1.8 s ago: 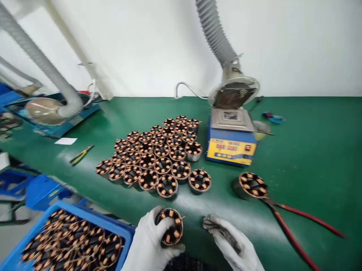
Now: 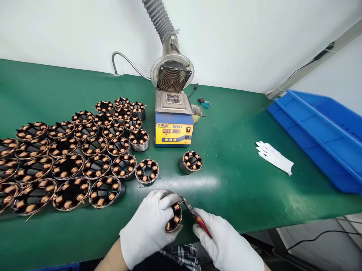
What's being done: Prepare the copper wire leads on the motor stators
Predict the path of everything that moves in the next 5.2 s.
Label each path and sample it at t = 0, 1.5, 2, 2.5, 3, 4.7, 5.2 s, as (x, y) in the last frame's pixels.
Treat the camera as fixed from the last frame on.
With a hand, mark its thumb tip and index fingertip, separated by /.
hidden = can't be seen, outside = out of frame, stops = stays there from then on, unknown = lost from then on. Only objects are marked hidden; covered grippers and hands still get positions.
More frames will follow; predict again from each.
copper-wound motor stator: (171, 216) (173, 215) (173, 215) (179, 226) (195, 212) (209, 222) (184, 217)
red-handled cutting pliers: (195, 215) (195, 214) (211, 193) (233, 174) stops
left hand: (175, 218)/(181, 211) (179, 214)/(182, 211) (177, 215)/(178, 213) (178, 238)/(184, 227) (188, 206)/(188, 190) (188, 186)/(185, 185) (177, 177)/(175, 175)
right hand: (197, 223)/(189, 221) (194, 219)/(189, 222) (208, 193)/(209, 197) (208, 217)/(189, 193) (202, 210)/(186, 195) (214, 217)/(193, 200) (169, 226)/(198, 193)

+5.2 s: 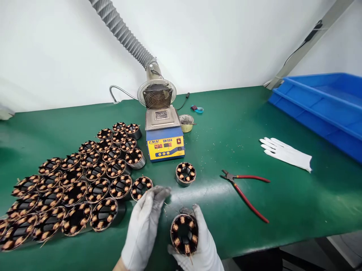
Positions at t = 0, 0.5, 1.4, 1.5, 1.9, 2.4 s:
left hand: (163, 193)/(166, 190) (165, 194)/(168, 191) (187, 210)/(186, 204) (183, 201)/(181, 201) (176, 210)/(181, 212) (181, 207)/(177, 203)
right hand: (171, 245)/(196, 206) (174, 245)/(183, 206) (176, 244)/(190, 198) (177, 244)/(190, 199) (178, 243)/(184, 207) (177, 243)/(191, 200)

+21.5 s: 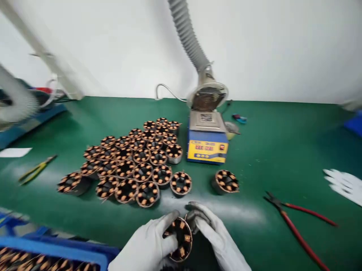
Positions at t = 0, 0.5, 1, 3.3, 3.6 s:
copper-wound motor stator: (178, 239) (192, 236) (203, 257) (212, 245) (214, 247)
left hand: (165, 254)/(178, 244) (188, 246)/(193, 227) (191, 245)/(200, 232) (199, 210)/(195, 207) (206, 224)/(200, 207)
right hand: (196, 214)/(189, 204) (199, 222)/(201, 225) (263, 209)/(258, 212) (219, 227)/(191, 230) (220, 239)/(201, 227)

